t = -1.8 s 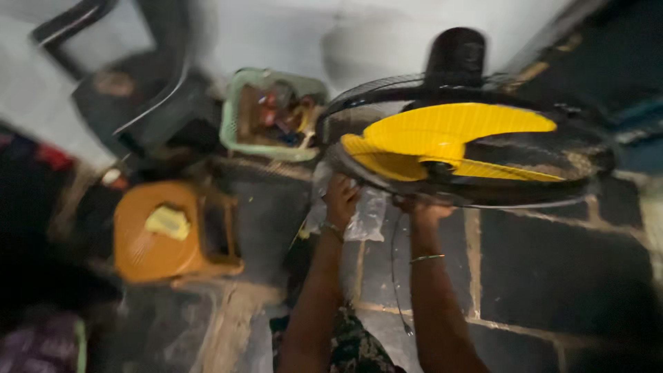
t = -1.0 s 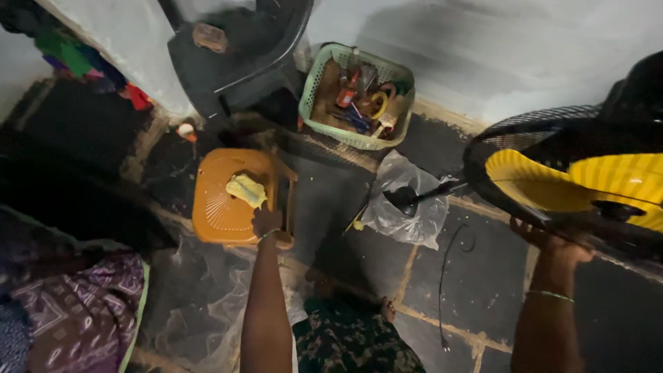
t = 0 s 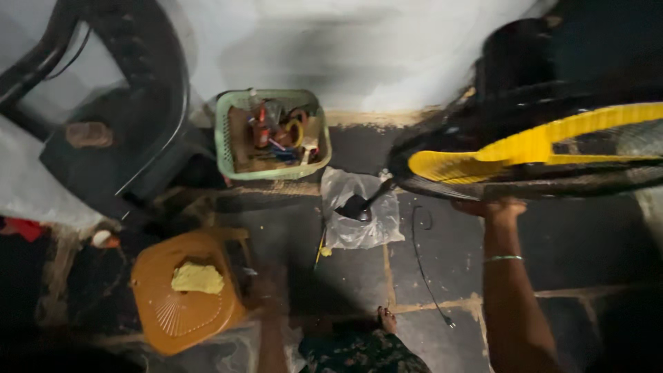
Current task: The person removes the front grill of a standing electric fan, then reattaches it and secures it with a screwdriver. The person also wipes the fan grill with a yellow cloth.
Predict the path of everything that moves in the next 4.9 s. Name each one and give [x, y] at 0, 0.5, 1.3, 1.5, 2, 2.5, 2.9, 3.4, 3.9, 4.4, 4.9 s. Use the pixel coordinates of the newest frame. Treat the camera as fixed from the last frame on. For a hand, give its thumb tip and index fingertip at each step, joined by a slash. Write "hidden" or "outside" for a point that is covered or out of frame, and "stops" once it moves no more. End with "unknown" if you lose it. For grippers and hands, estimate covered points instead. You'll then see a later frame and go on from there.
black standing fan with yellow blades: [539, 150] [495, 140] [457, 144] [462, 138] [450, 148] [532, 136] outside outside outside outside hidden
small tester screwdriver: [250, 273] hidden hidden hidden hidden outside outside outside outside outside outside
left hand: [280, 259]/[278, 258] [400, 178]/[423, 167] [461, 182]/[441, 159] [475, 176]/[469, 151] [463, 184]/[444, 167] unknown
right hand: [533, 182]/[516, 170] [512, 177]/[498, 167] [488, 177]/[463, 175] [471, 171]/[452, 172] [464, 175]/[456, 179] outside outside outside outside outside outside

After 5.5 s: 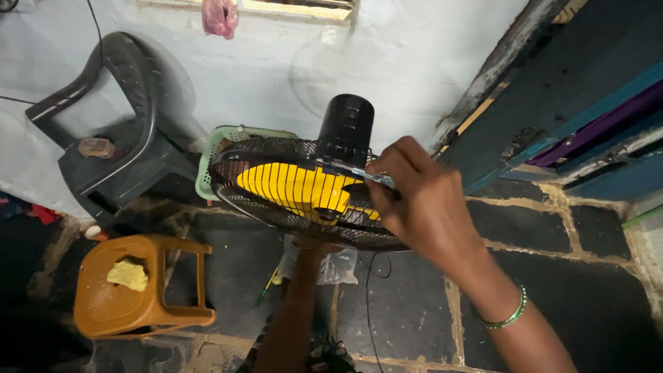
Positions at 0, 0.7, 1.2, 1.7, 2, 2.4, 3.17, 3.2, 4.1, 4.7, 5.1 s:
black standing fan with yellow blades: hidden hidden [303, 197] [307, 201] [305, 203] [302, 204] [305, 199] [305, 199] [297, 192] [287, 193] [320, 193]
small tester screwdriver: [371, 176] [369, 169] [369, 166] [376, 166] [372, 165] [368, 167] [370, 169] [369, 169] [362, 165] [373, 173] [360, 191]
right hand: [380, 179]/[378, 174] [366, 175]/[372, 161] [356, 166]/[358, 157] [362, 170]/[374, 163] [359, 163]/[367, 157] [358, 165]/[372, 162] [356, 172]/[371, 162] [355, 173]/[371, 163] [348, 166]/[359, 165] [344, 193]/[355, 171] [335, 198]/[345, 176]

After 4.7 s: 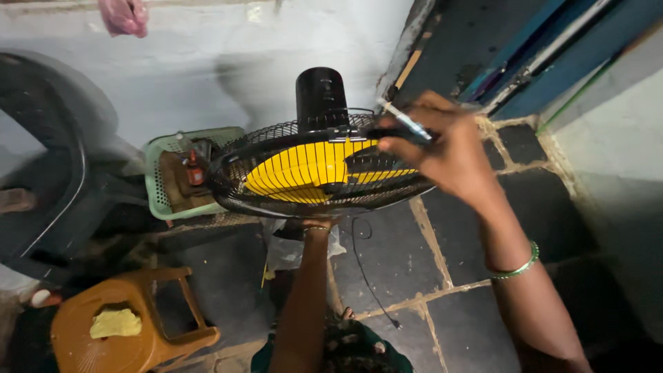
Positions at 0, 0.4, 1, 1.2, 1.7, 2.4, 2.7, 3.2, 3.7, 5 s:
black standing fan with yellow blades: [324, 166] [327, 167] [333, 170] [333, 169] [329, 171] [324, 170] [329, 168] [337, 164] [345, 164] [347, 170]
small tester screwdriver: [407, 121] [395, 142] [426, 143] [429, 146] [407, 149] [394, 129] [399, 131] [439, 148] [436, 175] [445, 154]
right hand: [383, 149]/[387, 124] [370, 157]/[376, 133] [386, 157]/[404, 139] [391, 157]/[408, 143] [389, 157]/[405, 145] [378, 147]/[386, 126] [384, 148]/[392, 124] [418, 148]/[442, 135] [406, 180]/[442, 158] [423, 164]/[442, 151]

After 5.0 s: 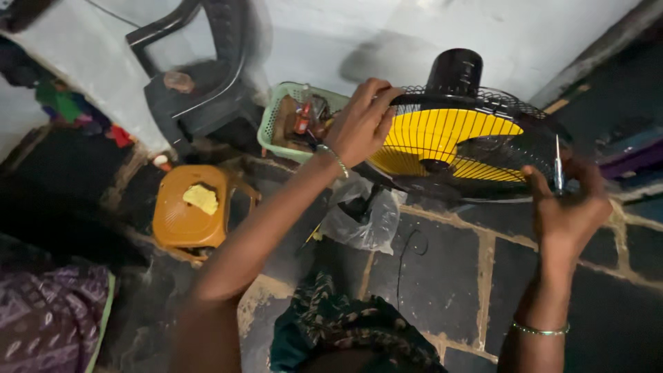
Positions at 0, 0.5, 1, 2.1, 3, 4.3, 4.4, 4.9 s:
black standing fan with yellow blades: [451, 143] [444, 143] [443, 146] [445, 147] [437, 142] [431, 133] [434, 132] [425, 132]
small tester screwdriver: [558, 168] [548, 146] [446, 117] [558, 135] [573, 157] [561, 169] [562, 165] [549, 174]
left hand: [390, 110]/[400, 88] [385, 107]/[387, 84] [407, 103]/[402, 82] [520, 125]/[510, 105] [541, 141]/[530, 110] [556, 160]/[543, 133] [561, 163]/[546, 135] [546, 172]/[537, 151]
right hand: [528, 170]/[556, 164] [550, 160]/[543, 139] [446, 126]/[454, 96] [538, 140]/[555, 128] [557, 159]/[564, 148] [551, 171]/[549, 157] [553, 170]/[550, 160] [540, 171]/[539, 173]

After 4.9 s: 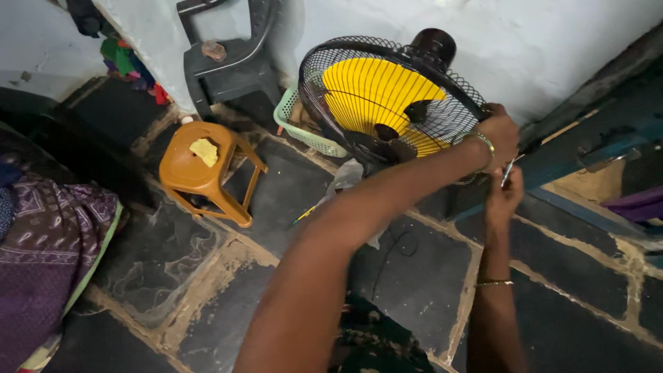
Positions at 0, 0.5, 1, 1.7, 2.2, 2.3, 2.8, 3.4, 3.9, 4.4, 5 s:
black standing fan with yellow blades: [396, 109] [394, 106] [394, 106] [389, 106] [391, 109] [389, 108] [392, 119] [394, 121] [402, 123] [405, 126] [411, 127]
small tester screwdriver: [508, 173] [495, 180] [494, 177] [462, 187] hidden hidden hidden hidden hidden hidden hidden
left hand: [497, 166]/[496, 146] [493, 162]/[488, 147] [487, 159]/[484, 146] [494, 163]/[489, 141] [489, 169]/[493, 157] [473, 187]/[485, 171] [395, 180]/[407, 186] [382, 162]/[397, 159] [375, 158]/[389, 154] [341, 146]/[354, 141] [325, 127]/[337, 121]
right hand: [498, 168]/[499, 171] [481, 177]/[486, 171] [484, 178]/[492, 167] [450, 183]/[454, 176] [449, 179]/[449, 173] [443, 182]/[444, 175] [443, 190]/[447, 186] [442, 193]/[442, 194] [445, 200]/[445, 199] [452, 195]/[446, 201] [454, 193]/[449, 195]

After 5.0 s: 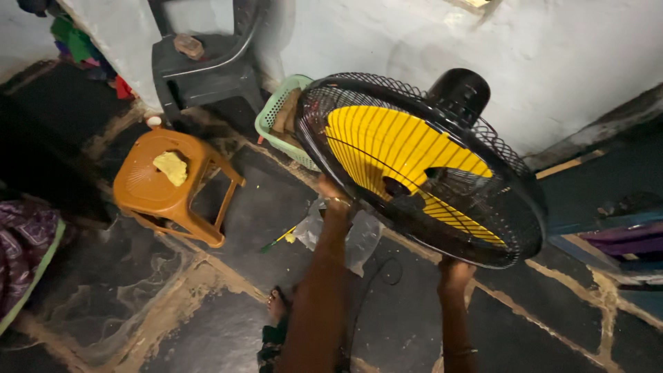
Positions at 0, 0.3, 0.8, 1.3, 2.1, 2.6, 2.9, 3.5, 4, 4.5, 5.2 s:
black standing fan with yellow blades: [417, 168] [425, 168] [426, 175] [420, 175] [419, 174] [420, 176] [421, 177] [412, 171] [410, 175] stops
small tester screwdriver: hidden hidden hidden hidden hidden hidden hidden hidden hidden [408, 117] [394, 113]
left hand: [319, 159]/[333, 153] [296, 134]/[307, 126] [296, 126]/[306, 121] [284, 91]/[300, 101] [309, 88]/[324, 92] [307, 111]/[318, 97] [311, 106]/[320, 99] [322, 99]/[333, 84] [345, 105]/[354, 87] [341, 106]/[348, 90] [321, 110]/[327, 94]
right hand: [461, 245]/[456, 247] [461, 242]/[454, 248] [458, 243]/[454, 247] [450, 244]/[444, 244] [447, 238]/[442, 245] [446, 242]/[445, 238] [454, 241]/[451, 240] [456, 238]/[450, 245] [525, 170]/[527, 161] [392, 127]/[410, 119] [390, 125]/[419, 119]

